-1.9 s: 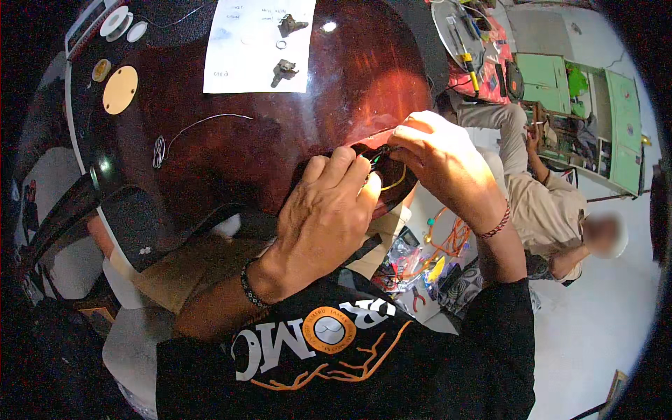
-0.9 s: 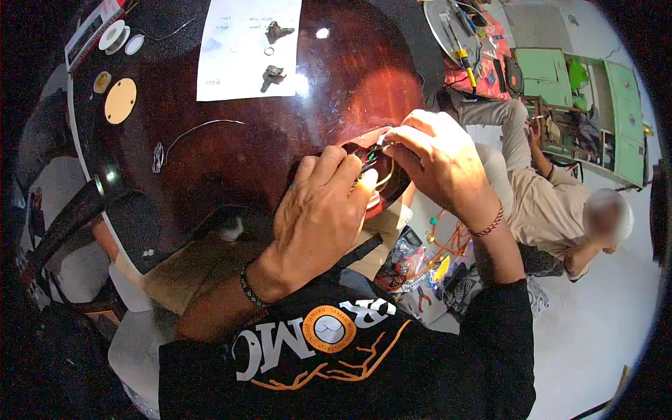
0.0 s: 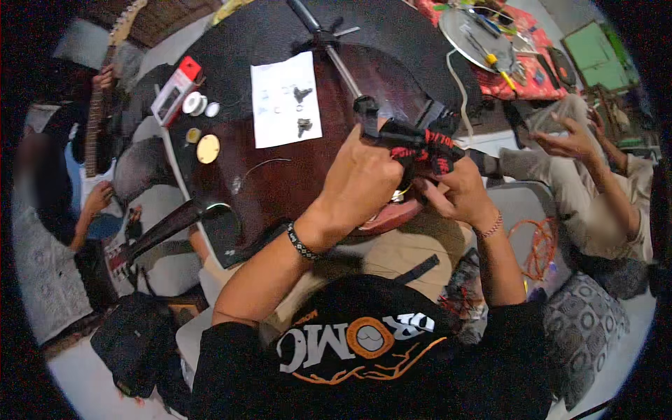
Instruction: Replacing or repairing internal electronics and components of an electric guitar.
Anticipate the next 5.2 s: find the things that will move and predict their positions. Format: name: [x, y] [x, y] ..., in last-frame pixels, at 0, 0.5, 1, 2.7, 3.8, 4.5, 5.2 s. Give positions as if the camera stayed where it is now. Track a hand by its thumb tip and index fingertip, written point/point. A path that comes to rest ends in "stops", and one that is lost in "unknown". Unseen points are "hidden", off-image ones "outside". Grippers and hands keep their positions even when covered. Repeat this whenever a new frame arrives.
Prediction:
wired metal potentiometer: [397, 160] [398, 160] [398, 160] [392, 169] hidden [396, 161] [378, 165]
work light on tripod stand: [362, 100] [362, 100] [367, 58] hidden [266, 16] stops
left hand: [388, 167]/[387, 162] [367, 148]/[364, 131] [350, 61]/[369, 27] [224, 25]/[213, 13] [392, 174]/[392, 166] [386, 174]/[387, 164] [372, 181]/[374, 170]
right hand: [419, 185]/[418, 171] [408, 169]/[406, 157] [414, 171]/[415, 162] [400, 168]/[397, 156] [426, 164]/[420, 154] [428, 167]/[430, 155] [391, 169]/[390, 154]

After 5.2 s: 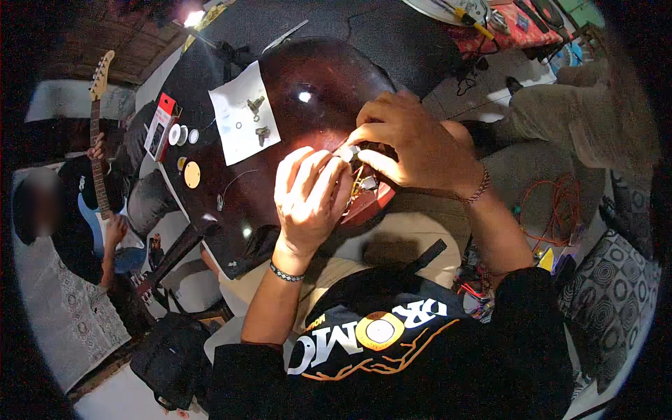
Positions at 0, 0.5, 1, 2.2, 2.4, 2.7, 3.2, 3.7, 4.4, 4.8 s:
wired metal potentiometer: [348, 153] [341, 162] [339, 159] [370, 150] stops
yellow wire: [357, 181] [357, 181] [357, 181] [374, 178] [377, 177] [381, 173] stops
left hand: [347, 171]/[342, 159] [332, 174]/[327, 160] [329, 173]/[324, 156] [361, 170]/[360, 152] [363, 172]/[363, 151] [359, 167]/[361, 148] [364, 165]/[368, 146] [368, 164]/[371, 145] [362, 156]/[362, 138] [366, 156]/[367, 141]
right hand: [363, 154]/[359, 139] [358, 162]/[353, 148] [354, 165]/[351, 152] [393, 172]/[391, 164] [395, 171]/[393, 162] [395, 173]/[393, 164] [396, 173]/[392, 163] stops

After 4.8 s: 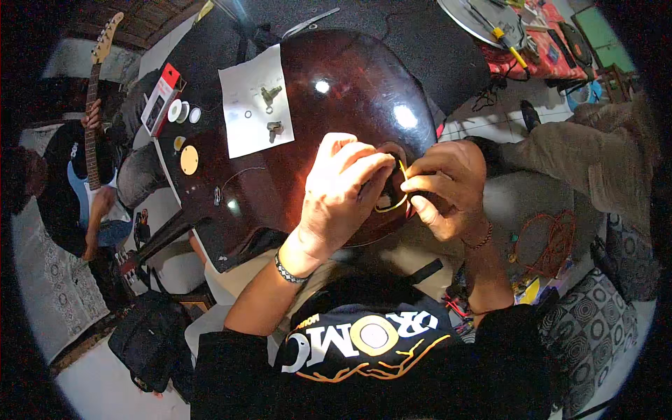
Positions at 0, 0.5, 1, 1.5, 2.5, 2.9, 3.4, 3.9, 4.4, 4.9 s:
yellow wire: [405, 195] [406, 195] [406, 195] [408, 194] [408, 193] [408, 193] [406, 193] [406, 193] [391, 207] [399, 199]
left hand: [383, 171]/[389, 158] [384, 175]/[391, 162] [379, 178]/[387, 159] [387, 173]/[393, 154] [387, 170]/[389, 152] [388, 170]/[392, 150] [386, 172]/[392, 154] [383, 176]/[394, 153] [382, 197]/[382, 178] [400, 234]/[401, 200]
right hand: [413, 200]/[409, 184] [414, 202]/[411, 186] [415, 198]/[413, 185] [416, 197]/[415, 185] [418, 199]/[416, 183] [418, 199]/[415, 184] [417, 198]/[413, 184] [417, 198]/[412, 184] [405, 188]/[408, 180] [406, 165]/[401, 153]

